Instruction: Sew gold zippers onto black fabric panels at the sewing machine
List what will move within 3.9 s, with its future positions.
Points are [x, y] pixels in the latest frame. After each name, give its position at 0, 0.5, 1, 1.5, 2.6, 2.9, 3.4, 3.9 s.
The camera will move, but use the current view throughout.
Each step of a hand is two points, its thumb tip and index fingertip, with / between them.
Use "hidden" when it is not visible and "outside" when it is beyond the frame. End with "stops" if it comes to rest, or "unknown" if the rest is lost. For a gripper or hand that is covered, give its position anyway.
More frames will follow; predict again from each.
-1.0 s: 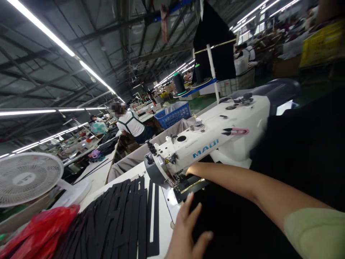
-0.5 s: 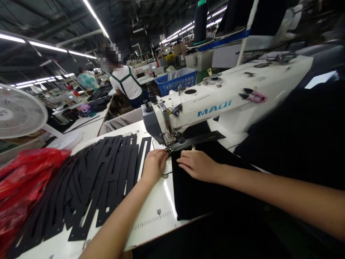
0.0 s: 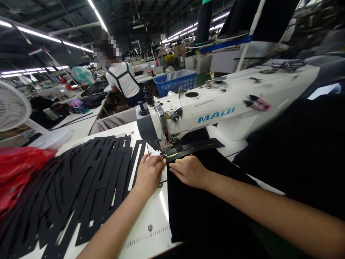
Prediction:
black fabric panel with gold zipper: [205, 198] [203, 194] [203, 189] [199, 189] [197, 183] [199, 186] [195, 185] [187, 173]
left hand: [164, 163]/[168, 162] [165, 164]/[168, 163] [166, 163]/[167, 163] [165, 161]/[166, 162] [160, 160]/[164, 162] [160, 160]/[164, 162] [159, 158]/[164, 160] [165, 189]/[175, 179]
right hand: [171, 168]/[173, 169] [175, 161]/[171, 160] [176, 159]/[173, 160] [175, 158]/[170, 157] [171, 157]/[166, 159] [170, 157]/[165, 159] [171, 158]/[167, 156] [197, 217]/[181, 199]

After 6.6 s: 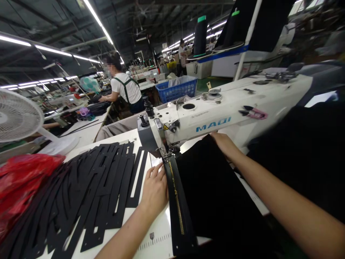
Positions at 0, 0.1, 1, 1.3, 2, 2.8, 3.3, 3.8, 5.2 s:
black fabric panel with gold zipper: [213, 194] [211, 193] [210, 187] [209, 185] [205, 181] [211, 184] [207, 173] [201, 164] [199, 165]
left hand: [166, 182]/[172, 173] [167, 182]/[171, 175] [166, 180]/[175, 173] [167, 181]/[175, 173] [163, 178]/[171, 169] [168, 193]/[176, 186] [166, 182]/[174, 177] [163, 177]/[171, 169] [166, 190]/[174, 176]
right hand: [210, 130]/[206, 142] [209, 135]/[209, 144] [176, 175]/[171, 166] [176, 176]/[173, 166] [173, 178]/[171, 175] [191, 221]/[178, 211] [187, 203]/[177, 197] [180, 191]/[170, 184] [183, 176]/[173, 172]

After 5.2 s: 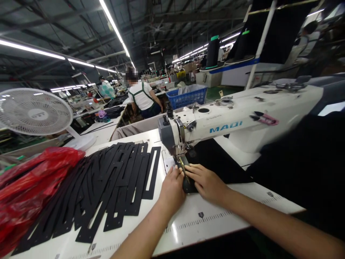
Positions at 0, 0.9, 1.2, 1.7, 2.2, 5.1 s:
black fabric panel with gold zipper: [210, 164] [207, 158] [206, 159] [209, 159] [207, 152] [215, 171]
left hand: [178, 185]/[186, 173] [173, 176]/[177, 176] [180, 180]/[186, 181] [179, 179]/[185, 177] [178, 168]/[181, 167] [193, 221]/[206, 195]
right hand: [195, 173]/[185, 170] [217, 153]/[223, 150] [220, 151]/[220, 151] [193, 180]/[184, 175] [190, 167]/[182, 166] unknown

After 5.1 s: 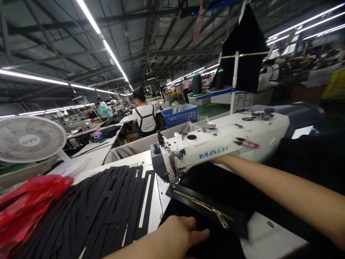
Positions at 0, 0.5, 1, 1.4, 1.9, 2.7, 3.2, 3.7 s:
black fabric panel with gold zipper: [213, 201] [214, 211] [216, 224] [220, 233] [216, 232] [216, 225] [214, 223] [211, 214]
left hand: outside/[206, 233] [204, 239]/[214, 224] [175, 208]/[179, 199] [175, 198]/[178, 197] [175, 196]/[177, 194] stops

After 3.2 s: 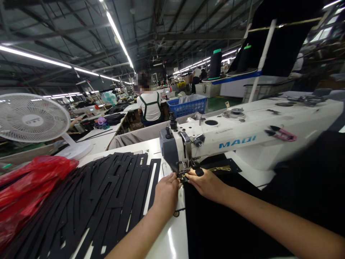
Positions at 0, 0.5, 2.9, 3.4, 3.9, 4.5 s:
black fabric panel with gold zipper: [224, 216] [221, 206] outside outside stops
black fabric panel with gold zipper: hidden hidden hidden hidden outside [250, 255]
right hand: [191, 180]/[186, 181] [190, 180]/[184, 180] outside unknown

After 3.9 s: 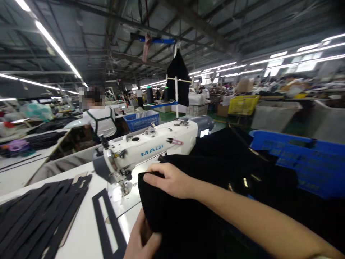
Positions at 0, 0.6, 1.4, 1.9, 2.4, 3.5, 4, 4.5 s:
black fabric panel with gold zipper: [181, 216] [156, 226] [157, 250] [156, 233] [173, 191] [166, 203] stops
left hand: [159, 225]/[154, 203] [132, 224]/[123, 210] [160, 211]/[159, 209] [146, 196]/[143, 190] [135, 207]/[140, 204] [149, 247]/[136, 197] [150, 241]/[137, 197] [150, 242]/[135, 198]
right hand: [151, 171]/[152, 177] [182, 198]/[178, 184] [180, 226]/[178, 224] [189, 178]/[187, 181] [189, 257]/[175, 249] [162, 163]/[163, 167] [146, 203]/[143, 186] [158, 220]/[155, 195]

